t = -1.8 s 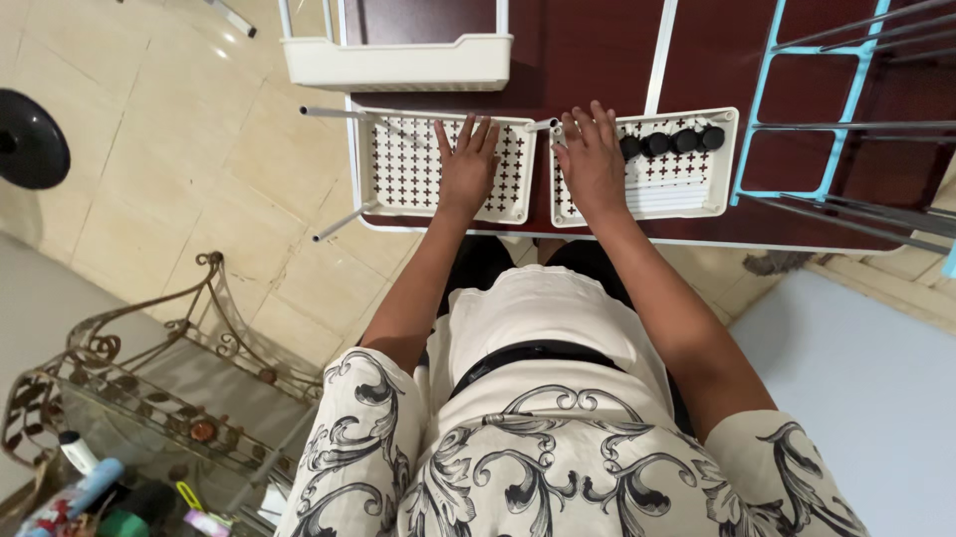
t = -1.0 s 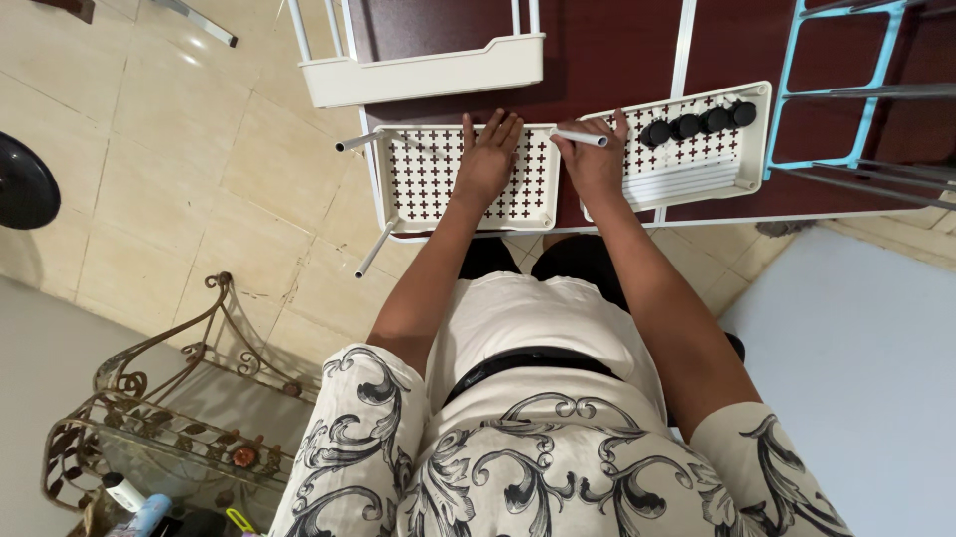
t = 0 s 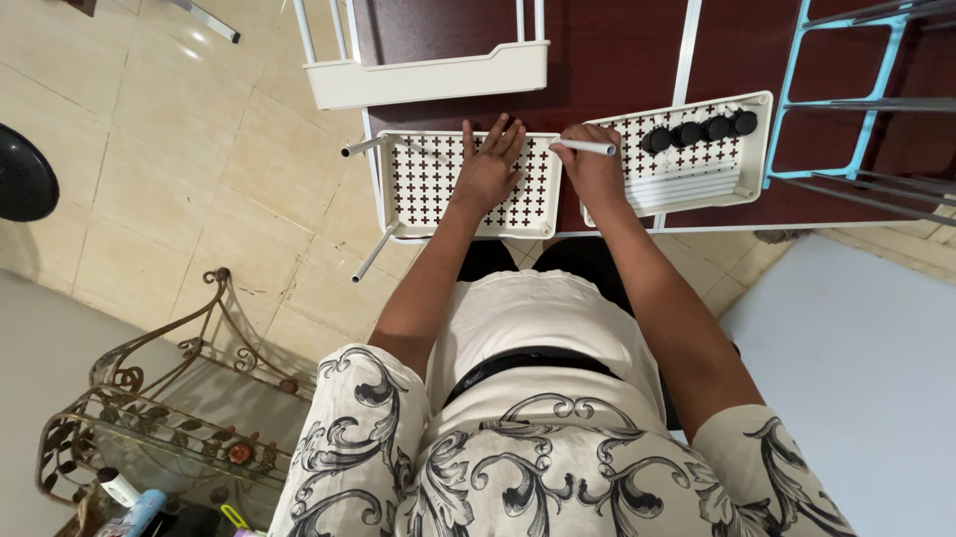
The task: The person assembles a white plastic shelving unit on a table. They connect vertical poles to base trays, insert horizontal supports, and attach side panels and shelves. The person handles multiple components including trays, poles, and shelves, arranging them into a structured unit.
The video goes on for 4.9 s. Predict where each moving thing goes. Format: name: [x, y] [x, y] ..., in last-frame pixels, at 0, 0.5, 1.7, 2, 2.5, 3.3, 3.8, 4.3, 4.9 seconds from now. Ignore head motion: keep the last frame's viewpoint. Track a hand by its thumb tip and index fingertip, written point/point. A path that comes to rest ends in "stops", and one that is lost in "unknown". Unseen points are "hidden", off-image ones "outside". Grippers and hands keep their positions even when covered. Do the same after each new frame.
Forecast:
white perforated plastic tray: [471, 185] [470, 188] [469, 190] [468, 190] [443, 202] stops
white pole: [584, 145] [585, 165] [591, 159] [592, 155] [605, 137] [545, 148] [553, 161] [604, 190] [621, 196]
left hand: [519, 175]/[522, 127] [520, 171]/[522, 130] [519, 171]/[522, 130] [517, 171]/[521, 130] [533, 164]/[534, 139] [463, 158]/[469, 140] [481, 169]/[485, 152] [539, 204]/[539, 194] [563, 199]/[561, 191]
right hand: [551, 147]/[564, 141] [559, 151]/[557, 149] [571, 154]/[578, 151] [574, 159]/[578, 152] [577, 142]/[582, 133] [604, 155]/[612, 135] [605, 167]/[611, 153] [650, 189]/[653, 177] [670, 188]/[671, 178]

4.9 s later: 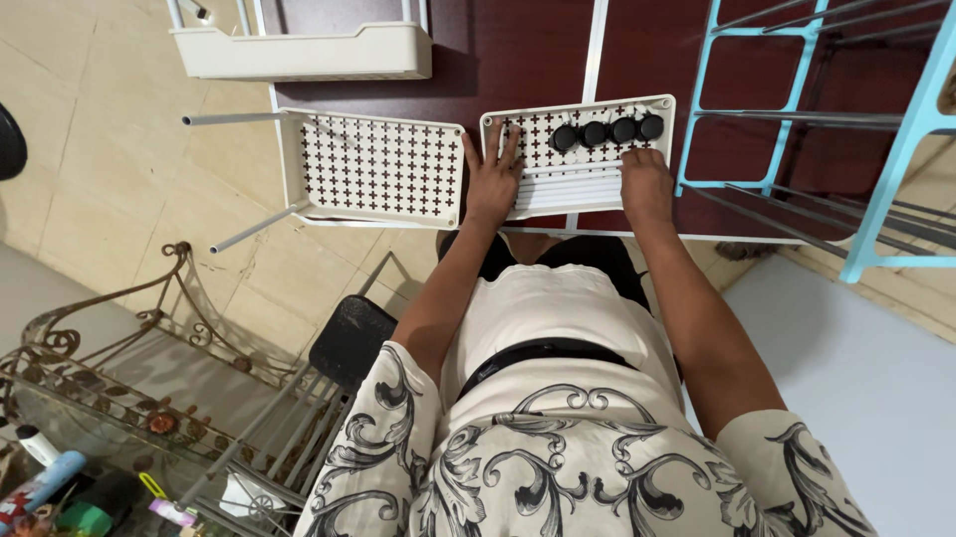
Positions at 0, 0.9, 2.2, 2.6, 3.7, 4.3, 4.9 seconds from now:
white perforated plastic tray: [373, 169] [373, 169] [373, 169] [373, 169] [373, 169] [347, 129] [271, 122]
white pole: [574, 170] [569, 164] [600, 145] stops
white pole: [258, 227] [258, 227] [258, 227] [269, 214] [295, 183] [302, 171] [375, 175]
left hand: [518, 173]/[518, 164] [524, 180]/[523, 153] [361, 156]/[342, 116] [320, 153]/[307, 113] [356, 191]/[354, 162] [339, 182]/[337, 152] [324, 201]/[308, 140]
right hand: [623, 168]/[624, 158] [610, 177]/[617, 160] [455, 142]/[464, 111] [416, 172]/[417, 143] [340, 197]/[338, 176] [340, 179]/[335, 170] [411, 174]/[402, 164]

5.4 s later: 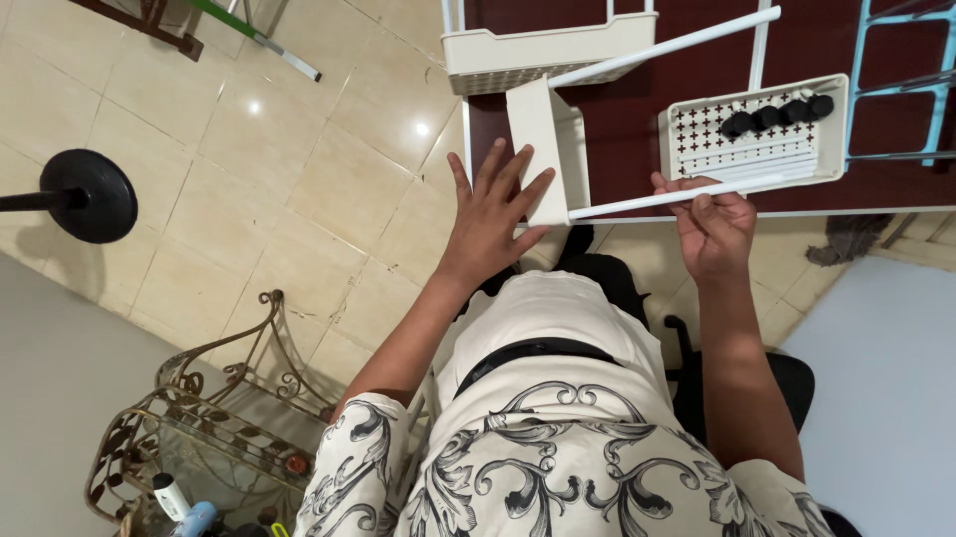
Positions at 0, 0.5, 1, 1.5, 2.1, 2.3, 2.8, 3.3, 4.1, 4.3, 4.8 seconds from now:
white perforated plastic tray: [547, 152] [572, 130] [587, 124] [597, 133] [592, 138] [591, 136] [587, 136] [578, 137] [573, 139] stops
white pole: [677, 197] [694, 180] [707, 167] [711, 167] [709, 168] [709, 171] [705, 174] [698, 177] [684, 182] stops
left hand: [549, 231]/[550, 172] [574, 211]/[582, 154] [578, 204]/[583, 149] [584, 208]/[593, 152] [591, 209]/[614, 157] [588, 210]/[609, 159] [586, 212]/[608, 163] [571, 213]/[595, 165] [562, 214]/[584, 170] stops
right hand: [702, 193]/[685, 186] [724, 179]/[709, 169] [698, 202]/[701, 198] [633, 201]/[634, 177] [619, 202]/[622, 183] [617, 202]/[623, 186] [610, 206]/[623, 184] [637, 198]/[636, 178] [666, 192]/[676, 180] [671, 189]/[682, 178] [683, 192]/[690, 171]

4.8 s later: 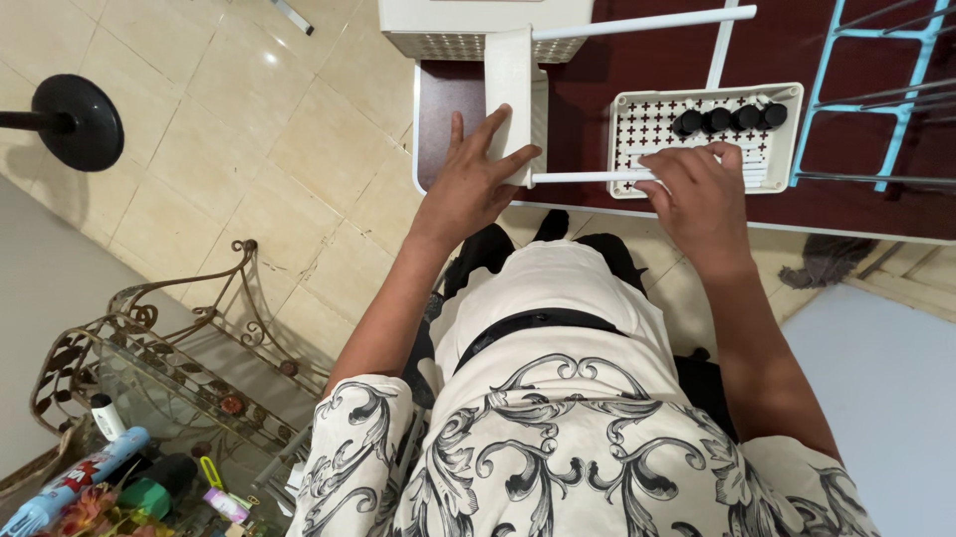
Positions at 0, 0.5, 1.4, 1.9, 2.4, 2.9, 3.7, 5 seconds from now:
white perforated plastic tray: [515, 109] [516, 106] [466, 123] [473, 132] [512, 133] [524, 138] [488, 157] [488, 157]
white pole: [633, 175] [634, 176] [589, 177] [496, 188] [468, 191] [447, 189] [491, 184] [620, 188]
left hand: [514, 191]/[538, 149] [514, 191]/[537, 148] [485, 183]/[485, 151] [450, 195]/[445, 169] [452, 187]/[451, 162] [452, 186]/[454, 160] [452, 195]/[453, 187] [549, 186]/[552, 176]
right hand: [635, 185]/[643, 164] [646, 181]/[657, 171] [597, 182]/[602, 171] [540, 201]/[508, 179] [485, 202]/[483, 185] [450, 203]/[450, 188] [514, 186]/[514, 173] [685, 204]/[683, 188]

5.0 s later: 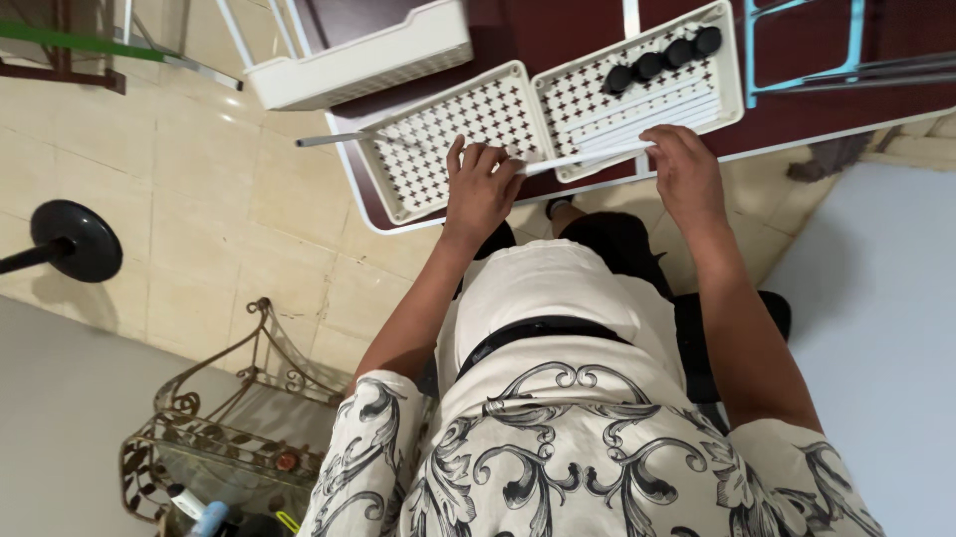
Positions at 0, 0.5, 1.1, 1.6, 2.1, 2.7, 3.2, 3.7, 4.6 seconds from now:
white perforated plastic tray: [453, 145] [453, 145] [453, 145] [453, 145] [453, 145] [453, 145] [453, 145] [453, 145] [431, 187]
white pole: [586, 157] [610, 155] [623, 149] [618, 151] [600, 157] hidden hidden hidden hidden
white pole: [335, 139] [335, 139] [335, 139] [335, 139] [335, 139] [335, 139] [335, 139] [335, 139] [306, 195]
left hand: [519, 176]/[519, 166] [550, 184]/[551, 174] [569, 183]/[565, 176] [571, 185]/[568, 177] [537, 192]/[533, 181] [479, 196]/[477, 186] [414, 216]/[414, 205] [411, 201]/[399, 185] [423, 200]/[399, 160]
right hand: [654, 150]/[646, 136] [663, 144]/[655, 138] [678, 142]/[670, 139] [670, 144]/[666, 140] [626, 149]/[623, 137] [553, 148]/[548, 133] [475, 162]/[468, 146] [420, 169]/[415, 152] [393, 168]/[394, 161]

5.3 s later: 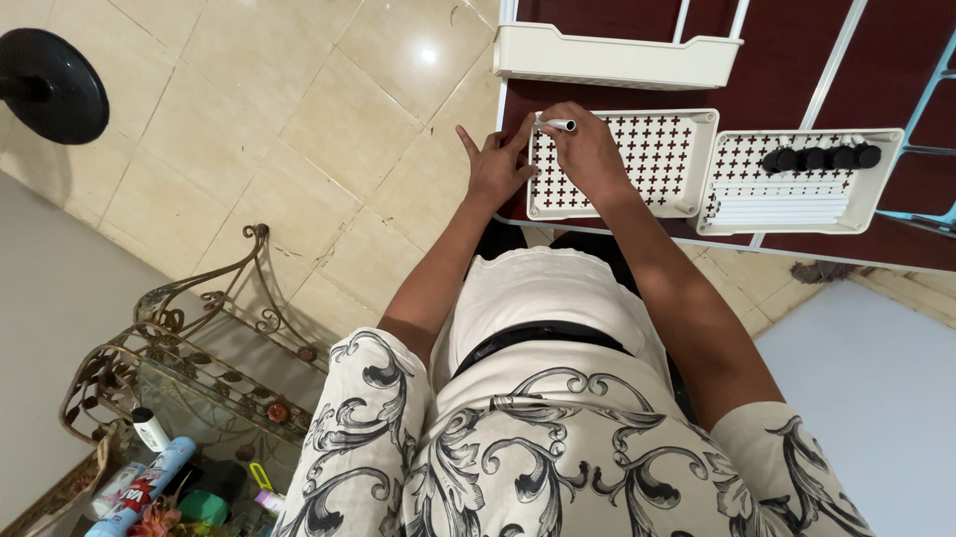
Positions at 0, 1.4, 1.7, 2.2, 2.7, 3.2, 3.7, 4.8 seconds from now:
white perforated plastic tray: [620, 164] [646, 129] stops
white pole: [556, 124] [611, 142] [585, 153] [607, 153] [666, 164] [698, 164] [702, 155] [704, 150]
left hand: [534, 172]/[531, 113] [526, 152]/[527, 141] [501, 150]/[504, 133] [533, 149]/[534, 137] [586, 167]/[596, 157] [616, 171]/[623, 160] [625, 157]/[630, 154] [613, 161]/[600, 151]
right hand: [543, 129]/[546, 121] [611, 137]/[608, 131] [641, 155]/[642, 152] [652, 170]/[657, 156] [713, 176]/[718, 167] [747, 172]/[751, 159] [756, 158]/[755, 149] [801, 157]/[830, 129]

